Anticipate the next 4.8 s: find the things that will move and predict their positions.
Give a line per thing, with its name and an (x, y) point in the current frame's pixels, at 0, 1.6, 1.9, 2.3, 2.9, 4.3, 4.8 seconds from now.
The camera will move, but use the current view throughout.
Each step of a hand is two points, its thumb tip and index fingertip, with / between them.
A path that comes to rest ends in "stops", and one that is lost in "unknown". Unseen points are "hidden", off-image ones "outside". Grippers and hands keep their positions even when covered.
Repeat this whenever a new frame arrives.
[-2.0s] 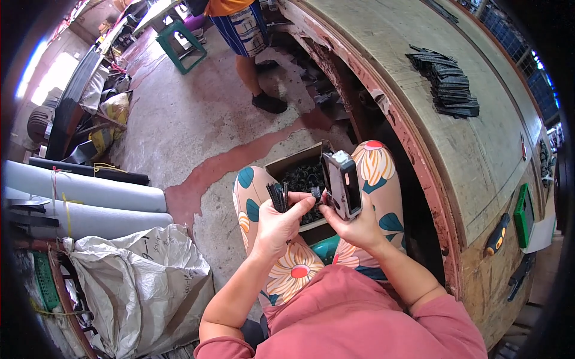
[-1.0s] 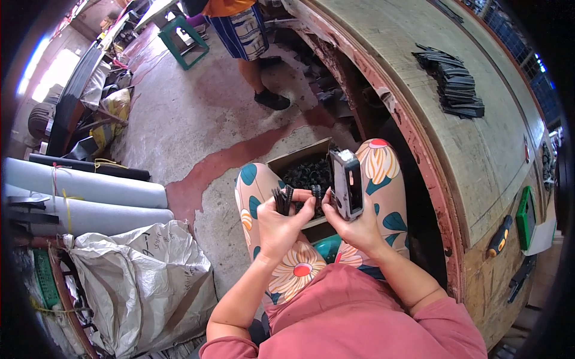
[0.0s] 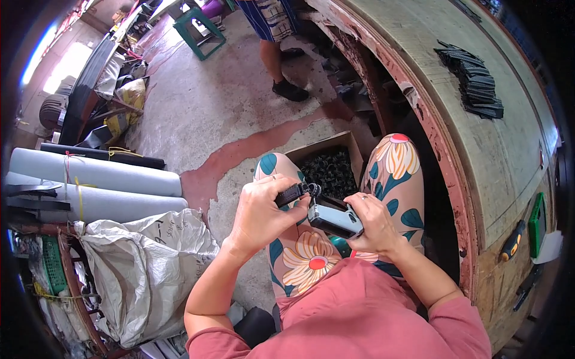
metal plier stapler: (335, 219) (360, 199) (366, 205) (373, 202) (379, 163) (383, 203) (378, 218)
bundle of black strips: (288, 195) (301, 170) (302, 164) (297, 163) (335, 199) (293, 182) (296, 178)
black stitched strip: (314, 190) (343, 164) (338, 159) hidden hidden hidden hidden
black stitched strip: hidden hidden hidden hidden (349, 196) (337, 194) (341, 196)
left hand: (301, 199)/(298, 190) (321, 164)/(334, 155) (325, 156)/(337, 149) (318, 154)/(319, 144) (345, 200)/(345, 179) (325, 189)/(325, 192) (325, 185)/(328, 191)
right hand: (351, 231)/(349, 202) (347, 232)/(342, 223) (354, 236)/(350, 226) (357, 231)/(356, 225) (357, 191)/(357, 185) (354, 216)/(358, 193) (359, 237)/(359, 196)

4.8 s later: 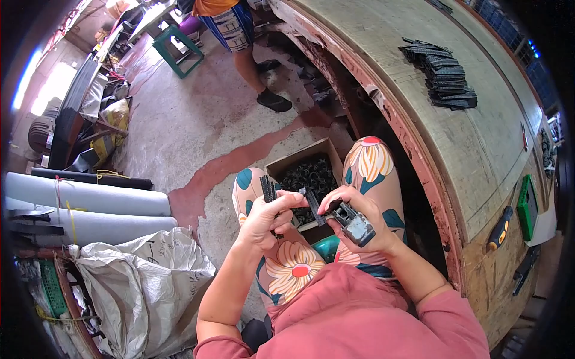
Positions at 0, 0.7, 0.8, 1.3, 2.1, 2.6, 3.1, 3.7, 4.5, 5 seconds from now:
metal plier stapler: (352, 223) (341, 186) (342, 184) (340, 188) (311, 225) (314, 224) (330, 220) (331, 199) (350, 200) (343, 171)
bundle of black strips: (269, 191) (278, 199) (279, 200) (272, 199) (260, 197) (267, 199) (269, 200) (272, 201) (281, 197) (303, 219)
black stitched strip: (314, 205) (317, 191) (318, 190) (307, 189) (284, 200) (288, 197) (303, 191) (302, 171) hidden hidden
left hand: (297, 195)/(301, 201) (312, 199)/(311, 201) (313, 199)/(312, 200) (302, 196)/(300, 196) (277, 210)/(275, 203) (280, 209)/(277, 201) (302, 209)/(311, 219) (284, 187)/(297, 179) (287, 184)/(291, 175) (312, 210)/(321, 215)
right hand: (336, 243)/(330, 203) (325, 206)/(332, 189) (326, 205)/(333, 188) (325, 209)/(333, 191) (328, 237)/(325, 210) (330, 235)/(327, 209) (311, 251)/(313, 243) (317, 235)/(314, 227) (336, 225)/(332, 219) (327, 200)/(326, 191)

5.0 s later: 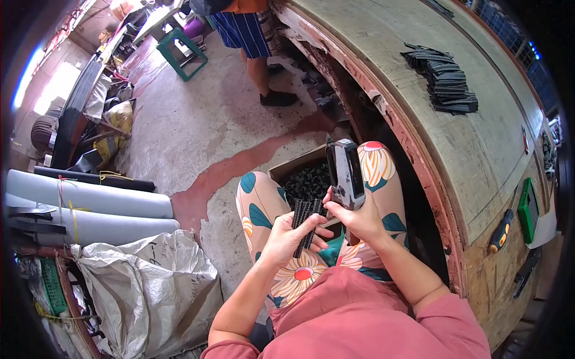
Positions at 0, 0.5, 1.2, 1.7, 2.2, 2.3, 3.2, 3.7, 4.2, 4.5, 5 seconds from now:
metal plier stapler: (346, 175) (355, 162) (347, 164) (353, 222) (341, 191) (342, 189) (342, 188) (313, 226) (314, 228) (315, 227) (334, 220)
bundle of black strips: (305, 223) (292, 220) (304, 242) (267, 194) (277, 200) (278, 200) (281, 206) (242, 196) (263, 202) (266, 201) (277, 205)
black stitched strip: (322, 209) (323, 216) (335, 221) (310, 206) (316, 195) (318, 195) (317, 197) (275, 201) (287, 203) (289, 201) (307, 190)
left hand: (315, 214)/(324, 218) (309, 217)/(313, 223) (323, 239)/(325, 230) (298, 194)/(300, 199) (310, 201)/(311, 202) (313, 203)/(312, 202) (312, 205)/(311, 204) (267, 208)/(265, 205) (281, 214)/(276, 207) (283, 208)/(278, 205) (316, 212)/(332, 223)
right hand: (329, 204)/(329, 195) (336, 191)/(336, 183) (332, 195)/(332, 187) (332, 236)/(331, 203) (327, 212)/(332, 196) (327, 210)/(332, 195) (324, 211)/(332, 199) (329, 239)/(326, 214) (331, 238)/(327, 212) (331, 237)/(327, 213) (313, 257)/(312, 247)

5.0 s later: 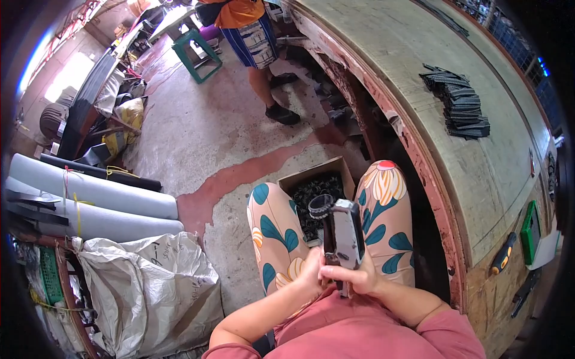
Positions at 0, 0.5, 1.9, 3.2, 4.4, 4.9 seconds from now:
metal plier stapler: (344, 236) (353, 216) (359, 192) (363, 222) (354, 205) (346, 222)
bundle of black strips: (290, 219) (298, 222) (318, 234) (278, 207) (293, 218) (271, 212)
black stitched strip: (321, 206) (328, 188) hidden hidden hidden hidden
black stitched strip: hidden hidden (331, 239) (319, 223) (330, 211) (308, 210)
left hand: (326, 227)/(341, 238) (307, 210)/(328, 215) (332, 235)/(339, 234) (311, 211)/(310, 212) (326, 219)/(324, 216) (304, 217)/(301, 215)
right hand: (323, 272)/(322, 262) (335, 251)/(329, 242) (342, 219)/(342, 214) (338, 238)/(342, 216) (337, 226)/(346, 212) (339, 243)/(344, 222)

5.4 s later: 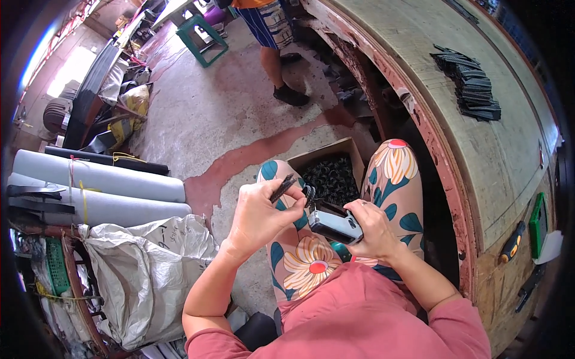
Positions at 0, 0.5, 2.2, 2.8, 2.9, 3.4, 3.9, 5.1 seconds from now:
metal plier stapler: (335, 223) (338, 224) (362, 207) (381, 193) (382, 185) (376, 166) (378, 152) (363, 184)
bundle of black strips: (282, 188) (297, 194) (305, 170) (316, 203) (321, 209) (321, 221) (318, 231) (304, 191)
black stitched strip: (309, 192) (317, 196) (334, 159) hidden hidden hidden hidden hidden
black stitched strip: hidden hidden hidden hidden hidden (342, 216) (350, 210) (340, 189)
left hand: (301, 201)/(300, 196) (307, 207)/(305, 199) (321, 161)/(337, 159) (318, 188)/(329, 185) (325, 196)/(335, 192) (329, 205)/(339, 211) (343, 238)/(340, 231) (333, 195)/(331, 196)
right hand: (350, 237)/(349, 209) (351, 236)/(350, 209) (348, 238)/(344, 228) (364, 216)/(361, 213) (363, 209)/(361, 205) (356, 193)/(357, 188) (358, 182)/(358, 176) (348, 208)/(352, 190)

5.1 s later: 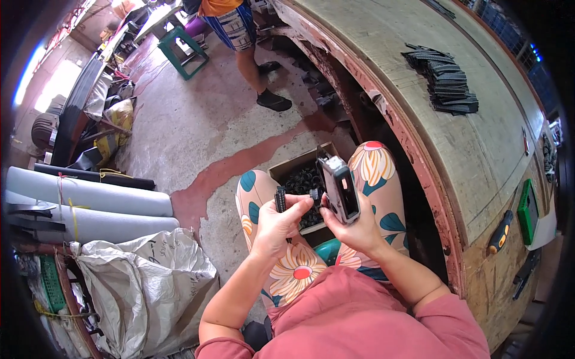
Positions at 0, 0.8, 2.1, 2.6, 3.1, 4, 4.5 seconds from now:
metal plier stapler: (338, 188) (341, 184) (316, 228) (331, 222) (330, 202) (344, 211) (353, 183)
bundle of black strips: (280, 199) (285, 208) (268, 204) hidden hidden (271, 181) (301, 221)
black stitched strip: (315, 195) (318, 198) (292, 201) (305, 195) (305, 170) hidden hidden
left hand: (309, 201)/(307, 202) (312, 206)/(312, 205) (282, 210)/(279, 203) (286, 192)/(295, 211) (307, 210)/(317, 212) (287, 168)/(282, 160) (307, 208)/(321, 208)
right hand: (324, 213)/(327, 195) (324, 210)/(329, 196) (330, 240)/(328, 212) (316, 249)/(319, 236) (312, 235)/(311, 230) (333, 240)/(330, 233) (337, 209)/(334, 204)

